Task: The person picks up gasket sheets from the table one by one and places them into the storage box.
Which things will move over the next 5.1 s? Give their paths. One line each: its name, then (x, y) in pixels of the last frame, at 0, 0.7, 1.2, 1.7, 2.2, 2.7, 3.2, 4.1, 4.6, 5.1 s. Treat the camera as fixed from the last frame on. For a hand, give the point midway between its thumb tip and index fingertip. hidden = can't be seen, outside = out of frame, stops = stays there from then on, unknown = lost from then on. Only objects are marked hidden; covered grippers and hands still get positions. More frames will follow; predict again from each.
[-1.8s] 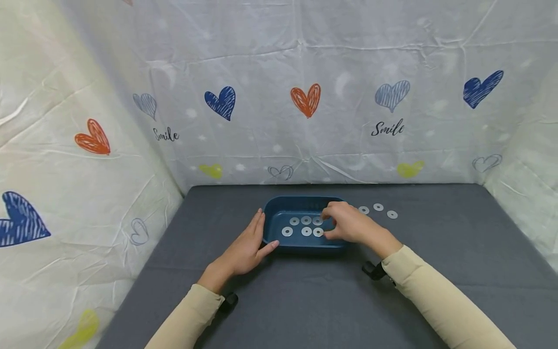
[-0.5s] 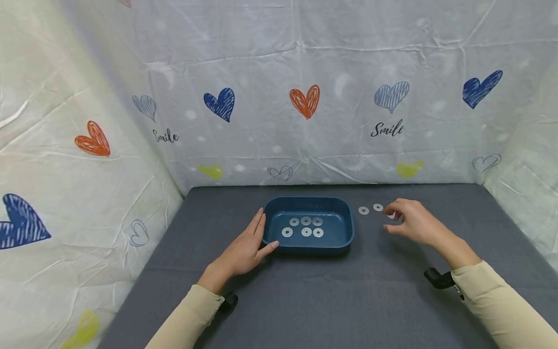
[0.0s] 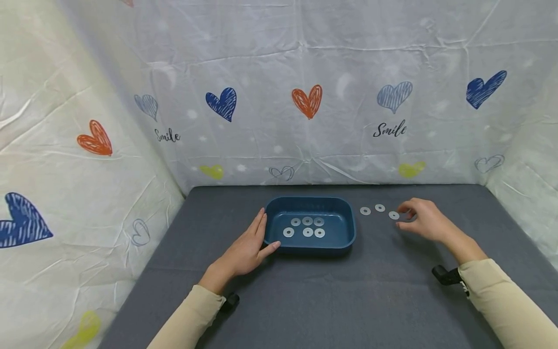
silver metal ring gasket: (394, 215) (394, 215) (394, 215) (393, 215) (392, 214) (393, 214) (391, 212) (382, 212) (372, 212) (348, 213)
right hand: (375, 217) (377, 216) (375, 213) (374, 212) (373, 213) (372, 214) (369, 211) (360, 212) (351, 212) (327, 214)

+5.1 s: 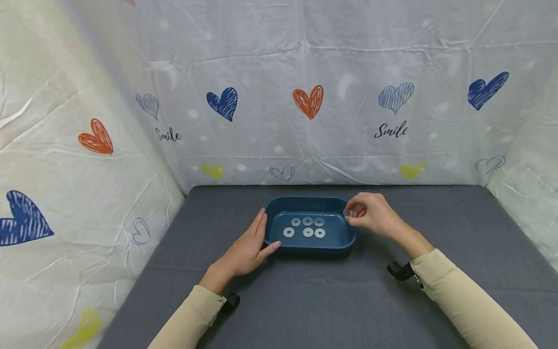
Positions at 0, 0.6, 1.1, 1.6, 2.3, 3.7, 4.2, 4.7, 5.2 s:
silver metal ring gasket: (349, 213) (319, 222) (305, 230) (297, 239) stops
right hand: (327, 214) (299, 223) (284, 231) (278, 238) (280, 236) (337, 226) (356, 217) (360, 208) (359, 206)

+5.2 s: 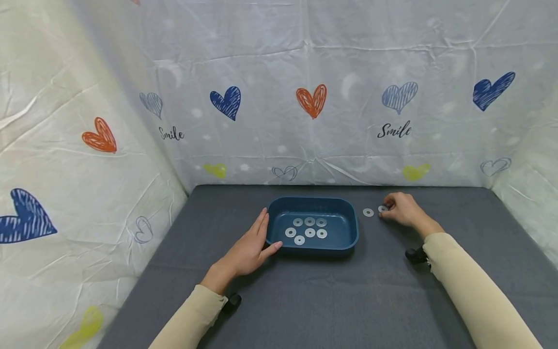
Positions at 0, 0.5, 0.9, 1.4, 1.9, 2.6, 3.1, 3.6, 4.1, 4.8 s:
silver metal ring gasket: (383, 208) (382, 209) (382, 210) (382, 210) (382, 210) (376, 209) (373, 211) (362, 214) (350, 220) (329, 226)
right hand: (362, 206) (362, 207) (362, 209) (362, 210) (361, 209) (355, 209) (351, 211) (341, 215) (329, 220) (309, 227)

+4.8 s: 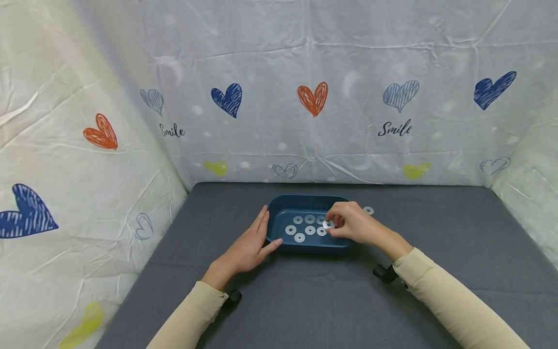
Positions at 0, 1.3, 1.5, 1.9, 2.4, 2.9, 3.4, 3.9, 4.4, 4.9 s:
silver metal ring gasket: (329, 224) (312, 237) stops
right hand: (309, 225) (291, 238) (292, 237) (292, 235) (307, 230) (323, 226) (338, 224) (348, 218) (356, 214) (354, 211)

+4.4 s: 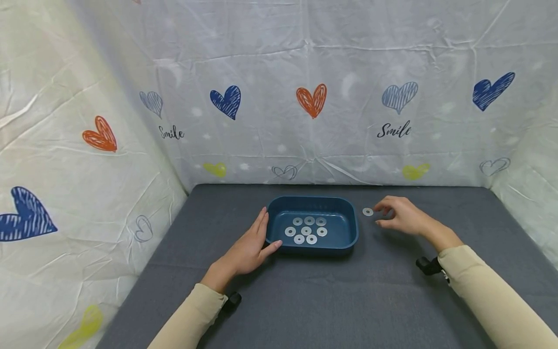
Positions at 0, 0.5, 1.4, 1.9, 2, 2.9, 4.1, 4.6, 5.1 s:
silver metal ring gasket: (368, 211) (368, 211) (368, 211) (367, 213) (368, 213) (368, 212) (371, 210) (366, 211) (355, 215)
right hand: (355, 215) (353, 213) (348, 209) (349, 211) (349, 211) (350, 215) (351, 211) (345, 212) (335, 215)

